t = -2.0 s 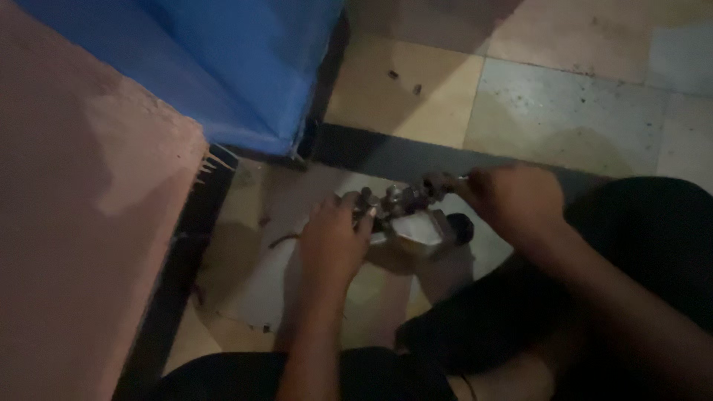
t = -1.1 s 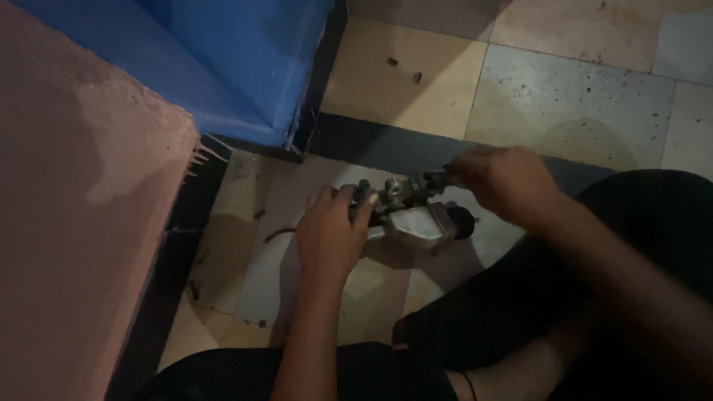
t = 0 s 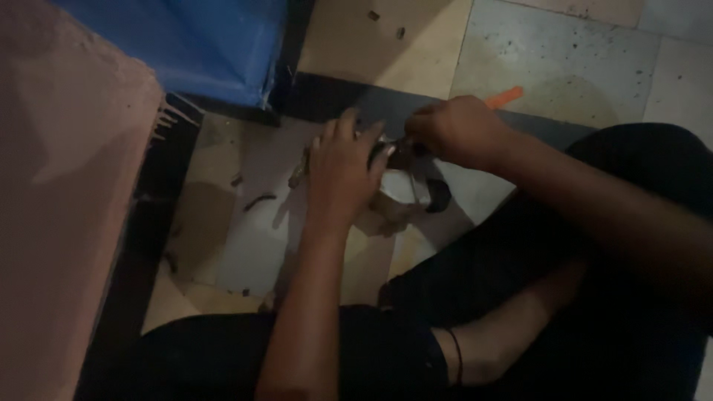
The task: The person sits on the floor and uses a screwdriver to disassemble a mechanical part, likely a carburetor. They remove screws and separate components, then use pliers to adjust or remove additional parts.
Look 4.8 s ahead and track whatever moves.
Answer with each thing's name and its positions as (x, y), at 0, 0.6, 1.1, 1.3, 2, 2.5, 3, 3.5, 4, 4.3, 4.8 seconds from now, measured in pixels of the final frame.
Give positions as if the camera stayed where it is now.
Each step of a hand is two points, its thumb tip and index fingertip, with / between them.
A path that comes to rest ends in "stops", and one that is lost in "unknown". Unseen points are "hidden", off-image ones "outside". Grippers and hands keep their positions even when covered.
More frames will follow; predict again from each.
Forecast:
orange-handled utility knife: (498, 100) (491, 71) (493, 74) (493, 77) (488, 82) (490, 82) (488, 78) (490, 78) (493, 89) (493, 85) (495, 81)
right hand: (417, 145)/(421, 134) (418, 129)/(419, 125) (418, 128)/(420, 129) (420, 130)/(422, 129) (416, 136)/(420, 134) (412, 135)/(417, 137) (413, 140)/(416, 136) (412, 139)/(417, 136) (416, 133)/(417, 134) (418, 135)/(420, 135) (418, 142)/(418, 141)

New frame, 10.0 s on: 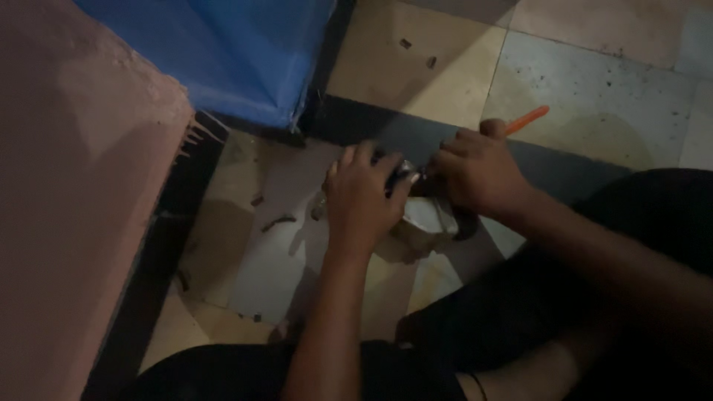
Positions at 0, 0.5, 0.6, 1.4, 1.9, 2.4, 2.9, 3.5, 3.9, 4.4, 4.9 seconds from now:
orange-handled utility knife: (520, 123) (519, 125) (521, 128) (543, 132) (557, 132) (561, 135) (558, 157) (552, 118) (531, 142) (543, 160) (538, 157)
right hand: (441, 168)/(438, 169) (445, 173)/(445, 171) (449, 179)/(438, 178) (464, 181)/(454, 176) (455, 177)/(453, 174) (455, 174)/(454, 170) (458, 162)/(459, 168) (468, 165)/(456, 162) (458, 182)/(451, 180) (459, 185)/(453, 176) (456, 189)/(448, 181)

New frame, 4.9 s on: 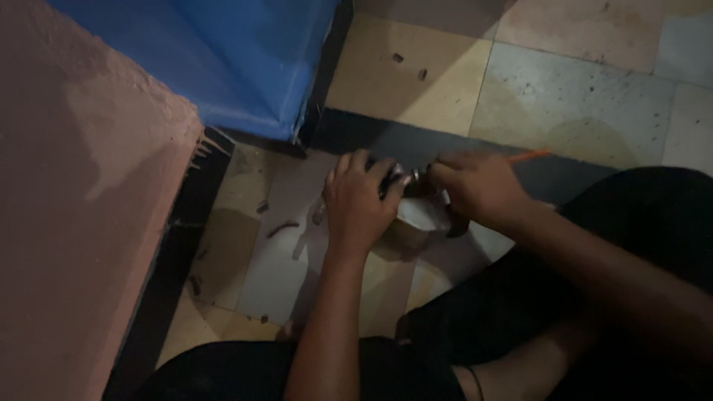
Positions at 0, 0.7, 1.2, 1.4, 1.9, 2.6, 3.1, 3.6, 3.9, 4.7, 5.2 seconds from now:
metal master cylinder with white reservoir: (408, 196) (406, 197) (407, 189) (408, 192) (406, 196) (407, 194) (406, 197) (415, 178) (426, 164) (425, 192) (398, 152)
orange-handled utility knife: (524, 157) (517, 157) (528, 155) (526, 164) (523, 165) (524, 162) (550, 145) (550, 149) hidden hidden hidden
left hand: (402, 184)/(389, 166) (402, 183)/(389, 161) (399, 181)/(390, 158) (401, 179)/(388, 158) (399, 181)/(389, 160) (403, 182)/(389, 163) (401, 184)/(389, 164) (395, 181)/(394, 183) (417, 190)/(413, 199) (438, 211)/(407, 166) (398, 183)/(383, 154)
right hand: (448, 191)/(439, 183) (445, 194)/(436, 182) (448, 186)/(442, 176) (448, 196)/(443, 180) (444, 196)/(435, 181) (439, 188)/(438, 180) (462, 144)/(466, 140) (463, 135)/(468, 128) (464, 107)/(475, 100) (450, 118)/(460, 114) (501, 77)/(480, 70)

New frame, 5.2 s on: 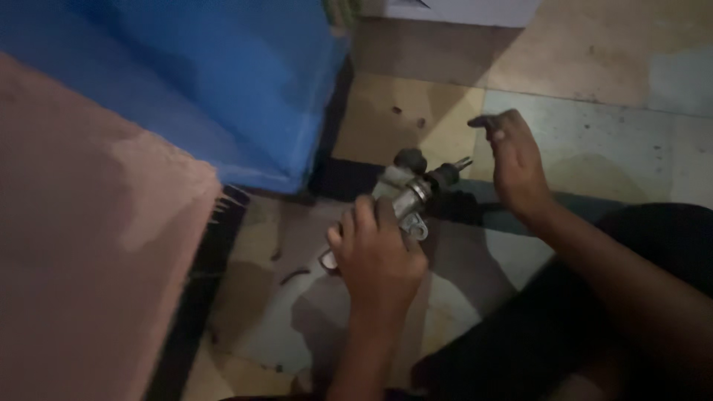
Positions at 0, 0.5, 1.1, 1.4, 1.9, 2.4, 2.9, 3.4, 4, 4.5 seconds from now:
metal master cylinder with white reservoir: (400, 202) (380, 199) (385, 196) (386, 197) (394, 196) (393, 196) (394, 197) (395, 198) (393, 205) (387, 201)
orange-handled utility knife: hidden (438, 164) (514, 207) (540, 201) (519, 240) (532, 228) (541, 224) (535, 220) (452, 175) (465, 153)
left hand: (402, 232)/(385, 204) (383, 232)/(347, 203) (385, 242)/(371, 232) (396, 236)/(372, 213) (402, 234)/(380, 210) (382, 212)/(382, 192) (385, 217)/(378, 196) (382, 215)/(374, 193) (377, 206)/(373, 232) (351, 200)/(388, 200)
right hand: (493, 128)/(473, 121) (450, 177)/(443, 169) (439, 210)/(428, 201) (451, 213)/(445, 201) (421, 234)/(417, 218) (428, 220)/(423, 213) (433, 221)/(437, 215) (436, 200)/(436, 190) (467, 193)/(459, 180) (484, 165)/(483, 170)

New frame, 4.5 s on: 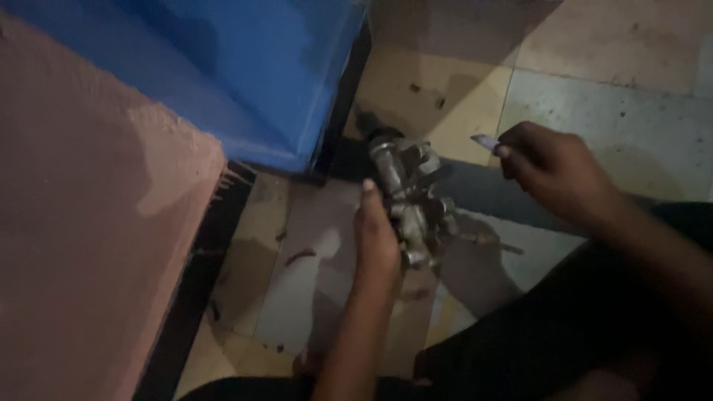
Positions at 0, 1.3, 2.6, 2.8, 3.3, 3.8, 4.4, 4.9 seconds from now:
metal master cylinder with white reservoir: (403, 189) (386, 184) (378, 195) (378, 192) (375, 191) (371, 181) (376, 173) (383, 174)
orange-handled utility knife: (489, 144) (437, 207) (479, 151) (438, 209) (457, 188) (475, 168) (442, 200) (441, 200)
left hand: (366, 186)/(404, 189) (426, 209)/(392, 177) (404, 199)/(383, 180) (400, 198)/(373, 177) (401, 192)/(366, 174) (408, 197)/(360, 175) (412, 196)/(373, 172) (409, 197)/(369, 171)
right hand: (509, 157)/(507, 162) (457, 226)/(460, 207) (483, 177)/(497, 170) (457, 215)/(472, 211) (487, 170)/(502, 173) (476, 174)/(477, 172) (455, 202)/(466, 210) (452, 204)/(460, 213)

